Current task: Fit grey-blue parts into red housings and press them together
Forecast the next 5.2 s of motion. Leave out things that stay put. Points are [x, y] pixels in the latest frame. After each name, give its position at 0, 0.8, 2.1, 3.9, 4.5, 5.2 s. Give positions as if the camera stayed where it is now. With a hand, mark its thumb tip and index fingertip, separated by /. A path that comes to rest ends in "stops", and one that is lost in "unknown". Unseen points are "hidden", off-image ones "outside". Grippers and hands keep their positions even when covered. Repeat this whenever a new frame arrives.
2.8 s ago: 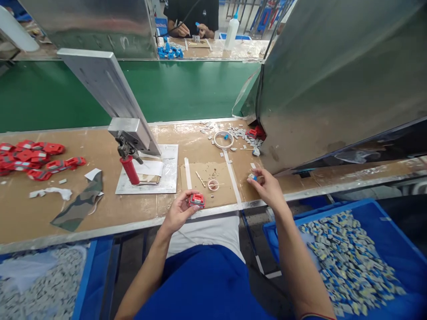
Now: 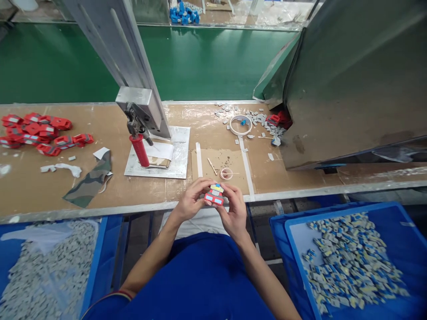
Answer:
red plastic housing with grey panels: [214, 198] [214, 210] [222, 219] [216, 202] [241, 229] [240, 239]
grey-blue insert with yellow stripe: [216, 188] [222, 200] [236, 213] [226, 195] [250, 221] [254, 234]
left hand: [213, 201]/[217, 184] [206, 220]/[213, 190] [213, 219]/[220, 192] [211, 199]/[220, 184] [233, 234]/[241, 205] [241, 242]/[242, 212]
right hand: [215, 201]/[219, 184] [207, 221]/[214, 186] [217, 231]/[225, 198] [210, 206]/[217, 184] [233, 243]/[244, 205] [233, 255]/[247, 216]

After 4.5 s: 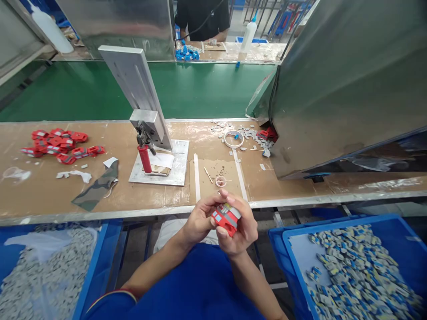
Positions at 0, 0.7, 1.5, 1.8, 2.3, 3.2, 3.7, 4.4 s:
red plastic housing with grey panels: [225, 220] [232, 230] [245, 218] [244, 211] [249, 206] hidden [275, 72] hidden
grey-blue insert with yellow stripe: [230, 210] [239, 221] [255, 210] [253, 204] [256, 195] hidden [267, 70] hidden
left hand: [218, 224]/[229, 204] [225, 233]/[229, 210] [214, 213]/[220, 202] [208, 205]/[223, 198] [220, 214]/[221, 190] [245, 226]/[250, 189] [244, 115]/[237, 108] [220, 86]/[215, 77]
right hand: [217, 231]/[226, 199] [216, 240]/[227, 207] [205, 215]/[213, 192] [201, 210]/[209, 190] [222, 213]/[225, 191] [243, 215]/[237, 185] [268, 169]/[266, 166] [261, 178]/[255, 177]

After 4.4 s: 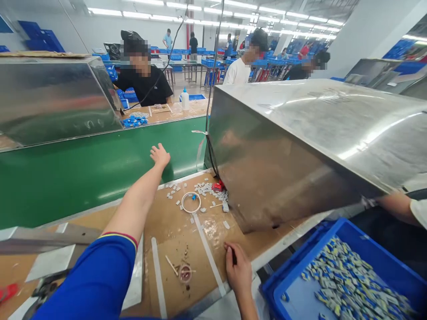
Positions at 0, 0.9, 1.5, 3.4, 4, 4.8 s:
small blue plastic part: [194, 197] [183, 226] [170, 258] [153, 302] [156, 302] outside
left hand: [169, 153]/[163, 146] [201, 200]/[196, 195] [177, 262]/[180, 249] [159, 313]/[158, 297] [157, 311]/[160, 295] outside

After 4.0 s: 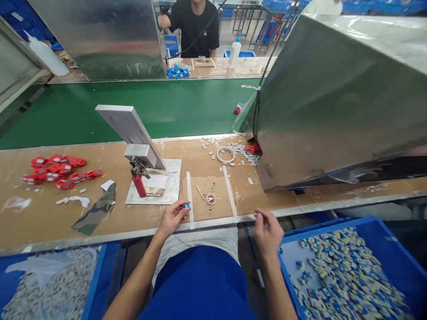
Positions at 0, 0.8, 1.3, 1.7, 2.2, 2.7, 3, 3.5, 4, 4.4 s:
small blue plastic part: [187, 205] [186, 218] [188, 226] [192, 224] [188, 222] [189, 221] [191, 220] stops
thin wooden stick: hidden [237, 195] [197, 224] [200, 224] [196, 225] [197, 224] stops
left hand: [190, 208]/[190, 203] [187, 221]/[190, 215] [191, 228]/[194, 224] [195, 225]/[199, 224] [188, 224]/[193, 221] [188, 222]/[196, 220] [189, 220]/[196, 220] [192, 225]/[199, 223] stops
right hand: [262, 214]/[261, 210] [241, 198]/[237, 199] [208, 224]/[199, 225] [207, 228]/[199, 228] [205, 231]/[199, 229] [202, 226]/[197, 226] [207, 227]/[202, 225] [205, 227]/[199, 222] [207, 229]/[203, 225] [206, 227]/[201, 227]

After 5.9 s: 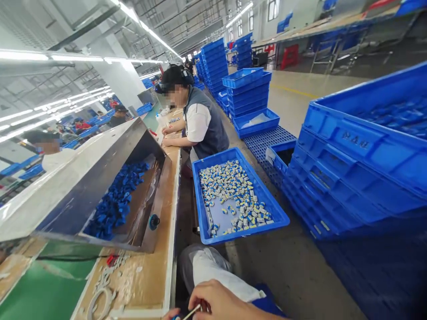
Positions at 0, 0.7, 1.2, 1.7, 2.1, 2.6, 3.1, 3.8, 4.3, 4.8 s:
thin wooden stick: [191, 313] [175, 289] outside [157, 267] stops
white tape ring: [101, 304] [101, 304] [101, 304] [101, 304] [101, 304] [109, 304] outside stops
red plastic shell: [111, 260] [111, 260] [111, 260] [111, 260] [111, 260] [111, 260] [111, 260] [111, 260] [117, 263] [121, 278]
right hand: outside/[188, 315] [185, 287]/[181, 291] outside [157, 267]/[162, 264] [160, 265]/[162, 259] [165, 263]/[164, 261] stops

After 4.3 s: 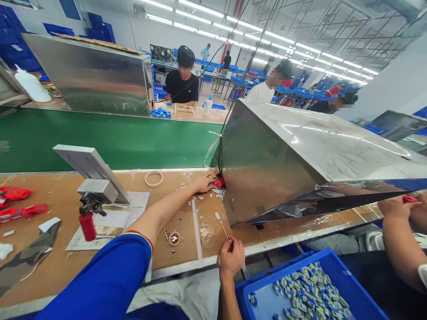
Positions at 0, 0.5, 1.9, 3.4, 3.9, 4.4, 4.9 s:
red plastic shell: [218, 183] [211, 191] [208, 173] stops
left hand: [214, 188]/[218, 182] [209, 193]/[213, 188] [232, 187]/[225, 194] unknown

